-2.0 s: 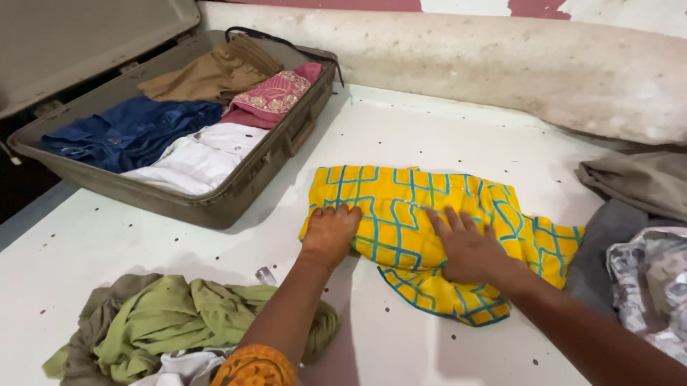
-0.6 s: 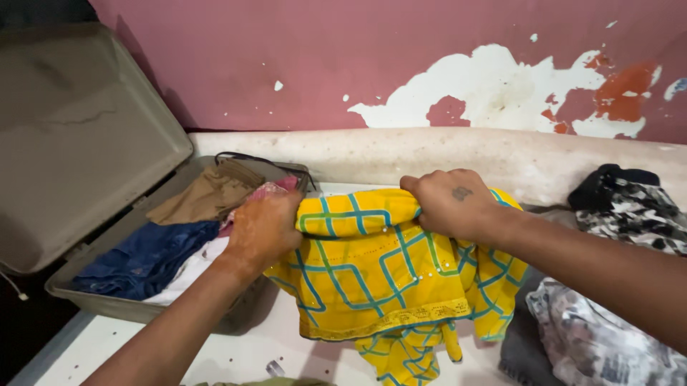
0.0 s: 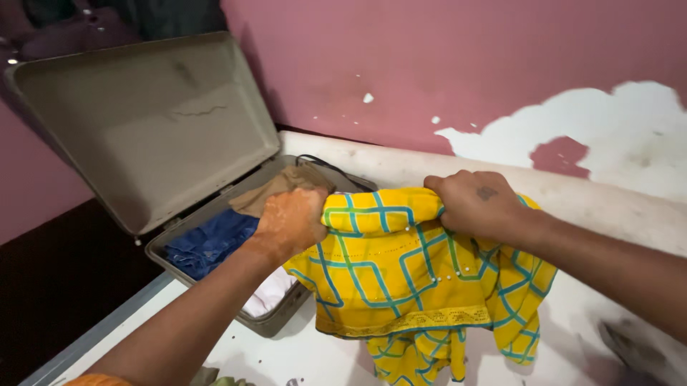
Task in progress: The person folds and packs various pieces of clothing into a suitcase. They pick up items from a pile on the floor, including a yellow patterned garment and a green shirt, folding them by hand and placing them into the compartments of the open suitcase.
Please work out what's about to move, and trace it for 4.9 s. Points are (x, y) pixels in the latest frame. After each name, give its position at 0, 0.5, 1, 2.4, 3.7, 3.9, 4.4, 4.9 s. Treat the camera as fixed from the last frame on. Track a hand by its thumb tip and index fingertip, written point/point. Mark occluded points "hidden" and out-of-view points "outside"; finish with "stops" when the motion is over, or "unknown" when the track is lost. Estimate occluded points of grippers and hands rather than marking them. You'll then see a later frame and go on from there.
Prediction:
yellow patterned garment: (413, 273) (364, 240) (321, 235) (235, 209) (262, 244) (261, 246) (266, 250) (268, 250)
left hand: (320, 219)/(321, 205) (289, 213)/(286, 197) (240, 190)/(238, 173) (172, 189)/(165, 178) (256, 291)/(249, 277) (252, 265)/(243, 272) (275, 258)/(247, 240) (282, 286)/(250, 250)
right hand: (450, 217)/(433, 198) (407, 191)/(391, 176) (370, 175)/(355, 155) (255, 150)/(242, 140) (309, 242)/(289, 242) (310, 240)/(291, 243) (286, 241)/(283, 228) (291, 270)/(274, 235)

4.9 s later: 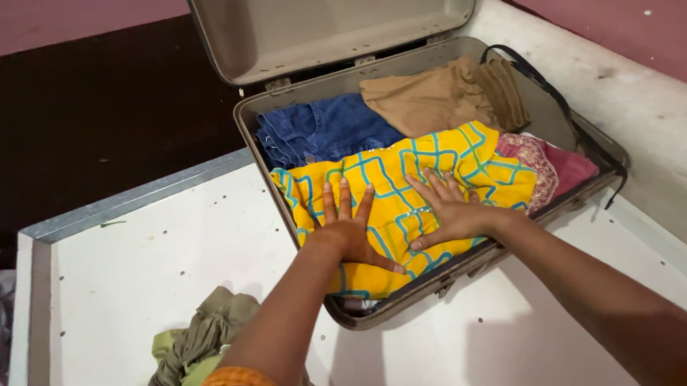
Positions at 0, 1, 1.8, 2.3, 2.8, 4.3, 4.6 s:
yellow patterned garment: (395, 204) (400, 199) (407, 190) (410, 191) (413, 188) (409, 202) (409, 202)
left hand: (398, 280)/(367, 188) (369, 294)/(373, 192) (369, 237)/(363, 187) (370, 200)/(328, 158) (365, 200)/(328, 163) (225, 382)/(234, 325) outside/(181, 371)
right hand: (417, 252)/(410, 180) (451, 249)/(456, 182) (358, 271)/(387, 192) (349, 288)/(368, 205) (352, 282)/(368, 199) (351, 281)/(363, 245) (264, 366)/(284, 298)

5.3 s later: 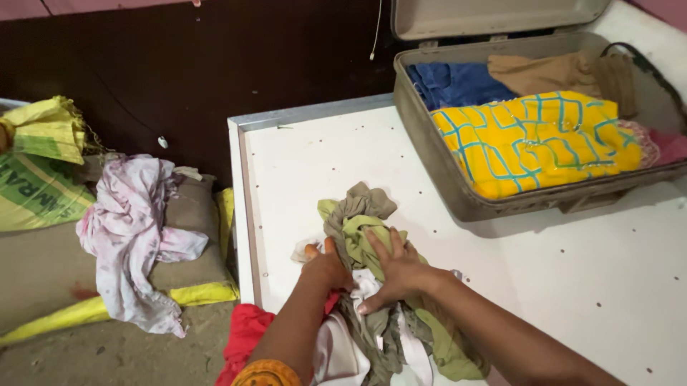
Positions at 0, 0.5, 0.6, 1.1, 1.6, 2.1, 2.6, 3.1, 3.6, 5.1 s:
light green shirt: (419, 289) (414, 273) (414, 271) (425, 288) (411, 283) (440, 241) (601, 211) outside outside outside
olive and white garment: (370, 295) (373, 295) (372, 293) (373, 262) (368, 226) (401, 197) (546, 160) outside outside outside
red garment: (249, 335) (261, 333) (266, 333) (277, 342) (314, 291) (354, 249) (483, 216) (671, 238) outside outside
left hand: (354, 290)/(333, 242) (348, 263)/(337, 222) (351, 257)/(336, 219) (356, 270)/(330, 235) (333, 208)/(326, 199) (378, 161)/(377, 160) (531, 121)/(531, 114) outside outside outside
right hand: (365, 316)/(370, 229) (367, 302)/(353, 239) (367, 293)/(356, 235) (379, 250)/(384, 216) (379, 198)/(394, 179) (419, 153)/(413, 138) (598, 117)/(582, 106) outside outside outside

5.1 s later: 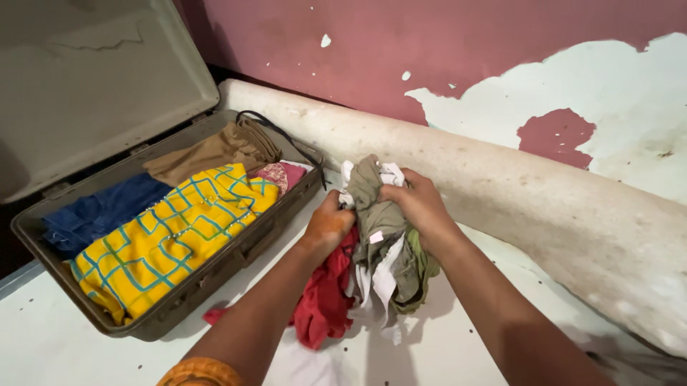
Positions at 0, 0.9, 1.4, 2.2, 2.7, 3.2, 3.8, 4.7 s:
light green shirt: (416, 273) (383, 268) (336, 222) (329, 264) stops
olive and white garment: (378, 231) (348, 218) (297, 261) (283, 251) (283, 251) (283, 251) (283, 251) (273, 252)
red garment: (325, 292) (268, 290) (202, 323) stops
left hand: (348, 215)/(344, 200) (307, 188)/(303, 166) (221, 221)/(230, 222) outside/(184, 367) outside/(188, 366) outside outside (214, 283)/(221, 274)
right hand: (383, 193)/(379, 181) (332, 176)/(333, 154) (300, 200)/(305, 197) (242, 349)/(243, 326) (198, 370)/(210, 350) (190, 375)/(203, 363) (163, 353)/(174, 345) (283, 288)/(297, 279)

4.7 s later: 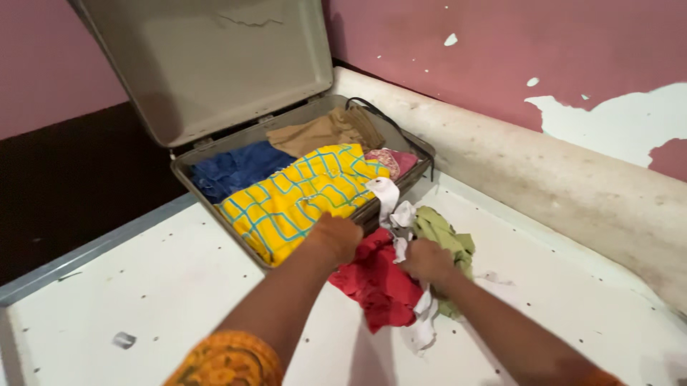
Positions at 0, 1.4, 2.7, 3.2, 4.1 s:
light green shirt: (445, 241) (423, 270) (401, 243) (346, 331) (346, 331)
olive and white garment: (403, 231) (406, 221) hidden hidden (414, 242)
left hand: (345, 248)/(347, 242) (390, 272)/(381, 256) (379, 107)/(409, 119) (372, 188)/(374, 188) (385, 266)/(381, 264)
right hand: (399, 267)/(410, 261) (412, 257)/(422, 252) (384, 104)/(383, 110) (391, 142)/(392, 135) (414, 260)/(424, 237)

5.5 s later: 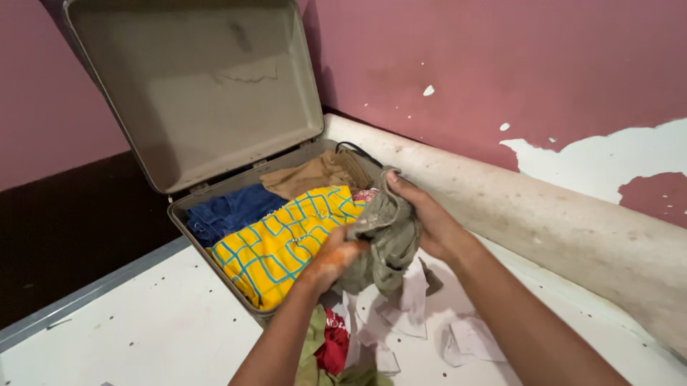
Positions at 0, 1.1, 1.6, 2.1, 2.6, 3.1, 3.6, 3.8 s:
olive and white garment: (386, 247) (410, 347) (421, 334) (389, 363) (410, 313) (408, 309) (406, 357) (410, 349)
left hand: (365, 247)/(366, 227) (372, 228)/(374, 225) (354, 215)/(351, 220) (371, 231)/(361, 232) (351, 208)/(338, 208) (335, 270)/(334, 259) (393, 220)/(390, 192) (377, 197)/(384, 190)
right hand: (390, 185)/(380, 190) (405, 252)/(383, 220) (389, 256)/(382, 229) (377, 247)/(365, 224) (419, 235)/(407, 214) (416, 197)/(405, 189) (392, 193)/(380, 187) (406, 205)/(386, 186)

